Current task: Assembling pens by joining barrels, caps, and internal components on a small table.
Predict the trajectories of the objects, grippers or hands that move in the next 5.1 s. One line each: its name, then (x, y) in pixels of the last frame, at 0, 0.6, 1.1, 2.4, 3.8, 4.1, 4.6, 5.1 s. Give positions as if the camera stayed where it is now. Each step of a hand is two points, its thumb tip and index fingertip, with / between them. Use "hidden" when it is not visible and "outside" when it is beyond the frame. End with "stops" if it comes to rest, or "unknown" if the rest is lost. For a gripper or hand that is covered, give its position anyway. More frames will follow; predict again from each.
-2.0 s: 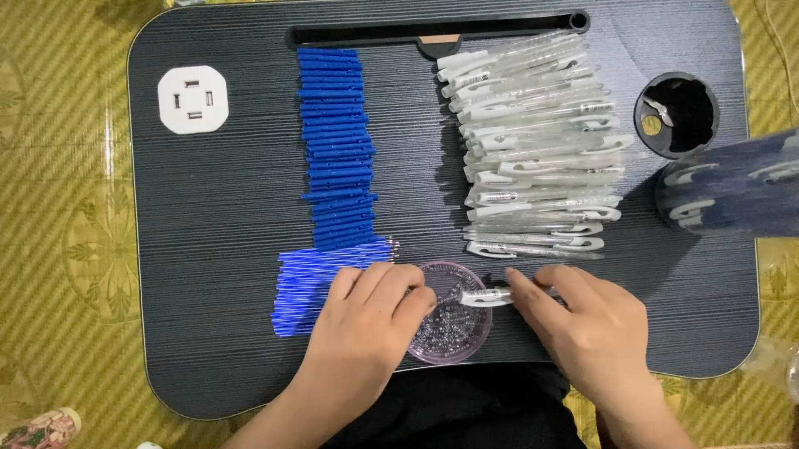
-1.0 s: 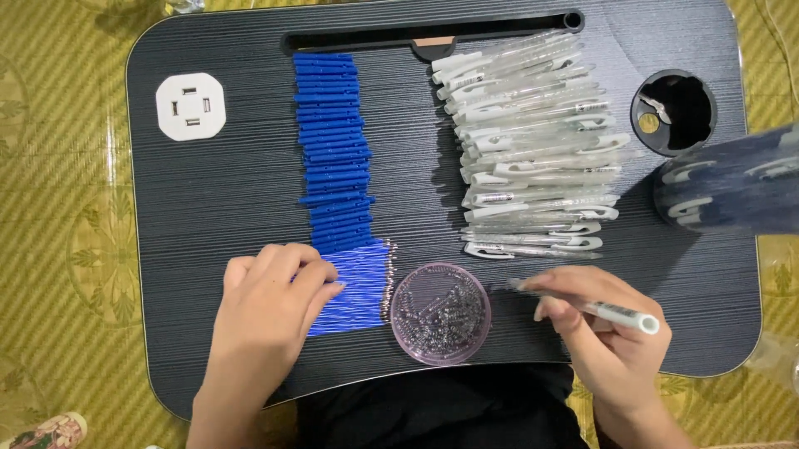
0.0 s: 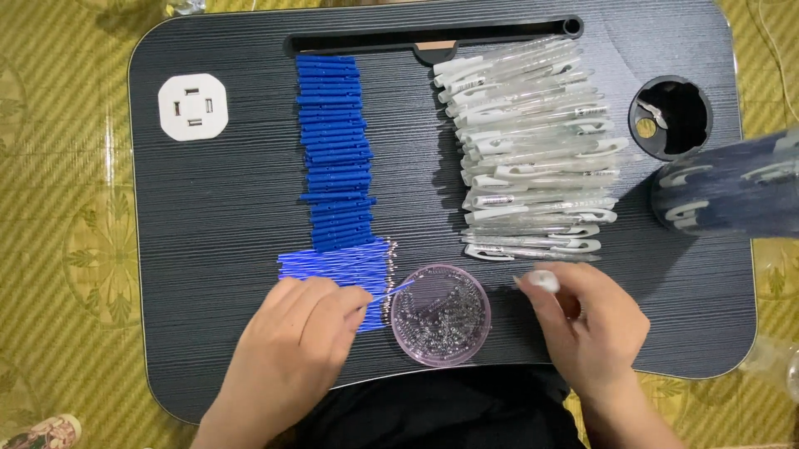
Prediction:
clear pen barrel with white clip: (539, 281) (505, 292) (544, 292) (498, 286) (480, 320) (471, 368) hidden hidden
thin blue ink refill: (381, 296) (422, 315) hidden hidden hidden hidden hidden hidden
blue plastic pen plunger: hidden hidden (340, 234) (422, 287) (449, 320) hidden hidden hidden
left hand: (356, 304)/(361, 304) (400, 316)/(392, 327) (335, 236)/(333, 228) (390, 295)/(398, 284) (435, 325)/(430, 317) (457, 381)/(461, 343) (408, 361)/(431, 309) (416, 320)/(429, 304)
right hand: (529, 279)/(536, 275) (499, 280)/(488, 274) (525, 290)/(531, 296) (505, 273)/(498, 264) (484, 315)/(475, 295) (473, 381)/(450, 353) unknown

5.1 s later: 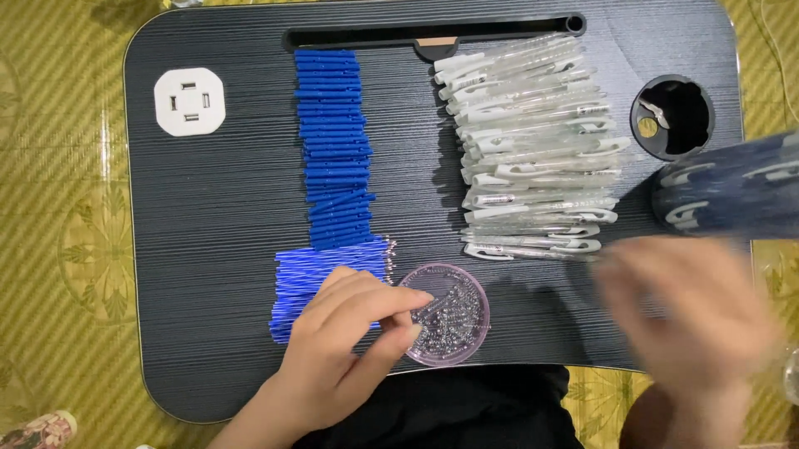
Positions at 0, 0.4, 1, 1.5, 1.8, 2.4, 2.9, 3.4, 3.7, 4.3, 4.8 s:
clear pen barrel with white clip: (531, 253) (518, 251) (537, 271) (537, 290) (494, 314) (487, 325) (560, 299) (498, 273) (497, 277) (531, 293) (503, 293)
thin blue ink refill: hidden hidden hidden hidden hidden hidden (332, 252) (366, 272) (392, 287) hidden hidden
left hand: (410, 322)/(424, 306) (475, 334)/(458, 334) (475, 323)/(464, 327) (465, 323)/(455, 321) (455, 330)/(443, 314) (419, 327)/(419, 303) (300, 259)/(289, 253) (310, 285)/(298, 288) (338, 296)/(321, 296) (341, 256)/(332, 238) (345, 263)/(339, 250)
right hand: (632, 254)/(618, 257) (535, 257)/(532, 242) (542, 267)/(537, 261) (522, 286)/(516, 278) (498, 303)/(490, 287) (482, 326)/(486, 310) (546, 297)/(540, 281) (505, 265)/(502, 257) (494, 266)/(492, 260) (511, 287)/(512, 280) (501, 281)/(501, 270)

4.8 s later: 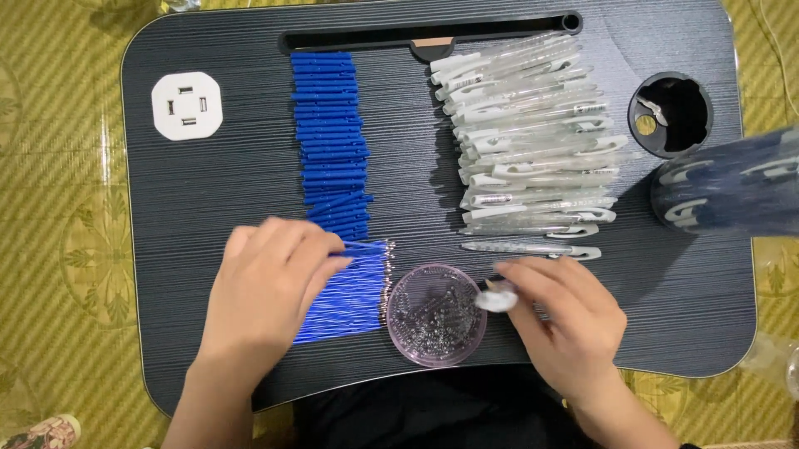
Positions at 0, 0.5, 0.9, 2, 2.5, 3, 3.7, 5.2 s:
clear pen barrel with white clip: (502, 293) (479, 287) (477, 304) (449, 364) hidden hidden hidden hidden
clear pen barrel with white clip: (529, 249) (529, 249) (529, 249) (529, 249) (529, 249) (529, 249) (524, 264) (567, 283)
thin blue ink refill: hidden (331, 228) (331, 228) (331, 228) (331, 228) (331, 228) (348, 231) hidden
blue plastic pen plunger: (350, 251) (408, 294) (406, 316) hidden hidden hidden hidden hidden
left hand: (345, 264)/(339, 251) (390, 300)/(380, 299) (399, 336)/(380, 317) (431, 360)/(410, 369) (428, 371)/(432, 316) (399, 334)/(408, 301) (333, 235)/(334, 226) (428, 316)/(419, 320)
right hand: (500, 281)/(500, 270) (488, 273)/(480, 264) (482, 296)/(485, 296) (446, 370)/(450, 353) (713, 372)/(683, 331) unknown

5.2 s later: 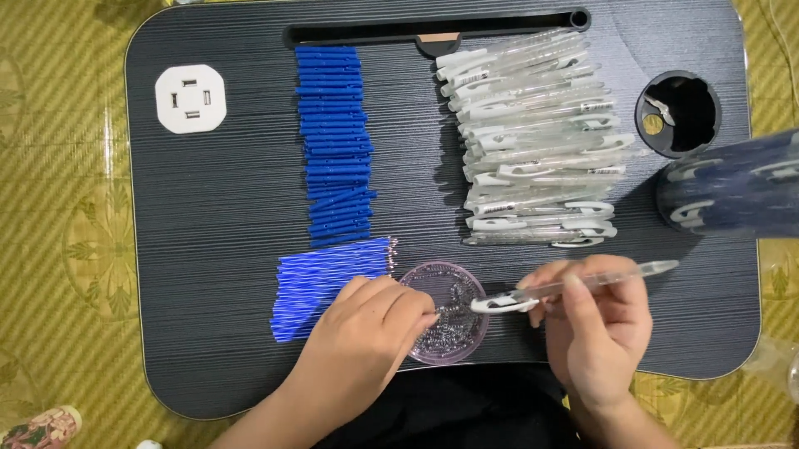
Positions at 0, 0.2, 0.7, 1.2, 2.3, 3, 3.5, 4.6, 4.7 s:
clear pen barrel with white clip: (574, 286) (558, 285) (543, 270) (534, 277) (541, 270) (532, 271) (526, 271) (519, 270) (510, 276)
blue plastic pen plunger: hidden hidden hidden (342, 238) (351, 237) (331, 227) (329, 228) (373, 257) (383, 257)
left hand: (431, 316)/(422, 320) (432, 317)/(423, 320) (430, 319)/(433, 314) (439, 322)/(440, 318) (312, 247)/(331, 235) (342, 268)/(330, 258) (339, 264)/(328, 266) (389, 289)/(372, 286) (408, 308)/(386, 285)
right hand: (567, 282)/(569, 282) (557, 281)/(559, 281) (545, 266)/(543, 265) (537, 273)/(534, 271) (552, 256)/(540, 250) (545, 258)/(538, 254) (542, 258)/(535, 250) (526, 270)/(528, 267) (518, 273)/(518, 272)

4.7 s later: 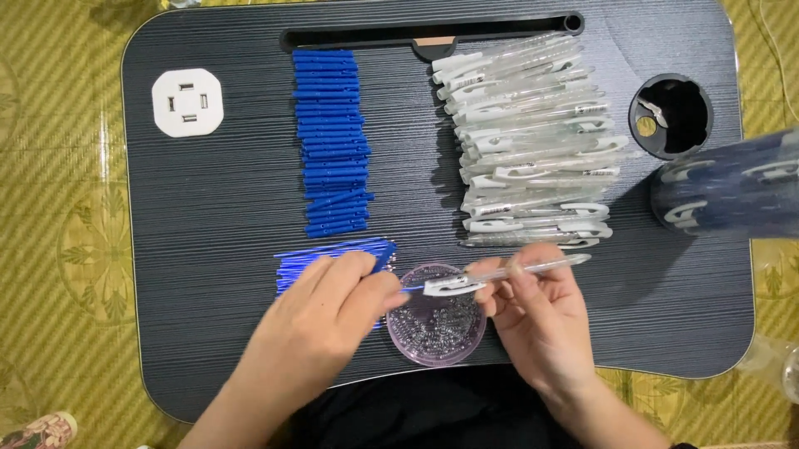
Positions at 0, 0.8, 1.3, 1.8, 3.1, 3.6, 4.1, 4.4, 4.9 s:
clear pen barrel with white clip: (507, 273) (545, 271) (503, 316) (466, 334) hidden hidden hidden hidden hidden
clear pen barrel with white clip: hidden hidden hidden hidden (529, 239) (524, 256) (583, 277) (561, 277) (513, 290)
thin blue ink refill: (431, 287) (551, 267) (509, 316) (475, 336) hidden hidden hidden hidden hidden
blue plastic pen plunger: (382, 257) (433, 302) (385, 319) (410, 329) hidden hidden hidden hidden hidden
left hand: (406, 307)/(385, 285) (406, 325)/(405, 304) (403, 330)/(409, 333) (390, 332)/(398, 322) (381, 326)/(396, 309) (409, 295)/(425, 291) (440, 322)/(440, 313) (441, 324)/(443, 315) (431, 333)/(414, 300)
right hand: (515, 271)/(515, 271) (563, 268)/(563, 267) (516, 329)/(524, 317) (503, 325)/(476, 353) unknown

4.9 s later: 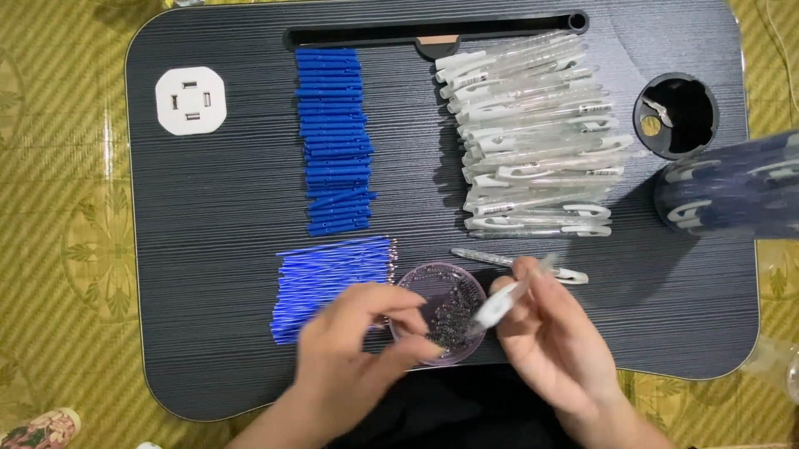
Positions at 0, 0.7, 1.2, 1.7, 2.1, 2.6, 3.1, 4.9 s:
clear pen barrel with white clip: (514, 292) (531, 263) (532, 270) (498, 287) (538, 290) (543, 268) (537, 263) hidden
thin blue ink refill: hidden hidden (390, 285) (452, 326) (478, 308) (513, 285) (550, 260) hidden
blue plastic pen plunger: hidden hidden hidden hidden (336, 207) (333, 218) (422, 271) hidden
left hand: (432, 334)/(414, 301) (331, 271)/(335, 273) (368, 286)/(367, 296) (377, 361)/(357, 290) (319, 220)/(314, 205) (322, 229)/(324, 223) (381, 283)/(385, 279) (382, 310)/(403, 303)
right hand: (536, 278)/(524, 276) (549, 262)/(541, 256) (536, 271)/(533, 270) (520, 277)/(507, 273) (549, 269)/(537, 265) (573, 262)/(562, 253) (566, 263)/(554, 258) unknown

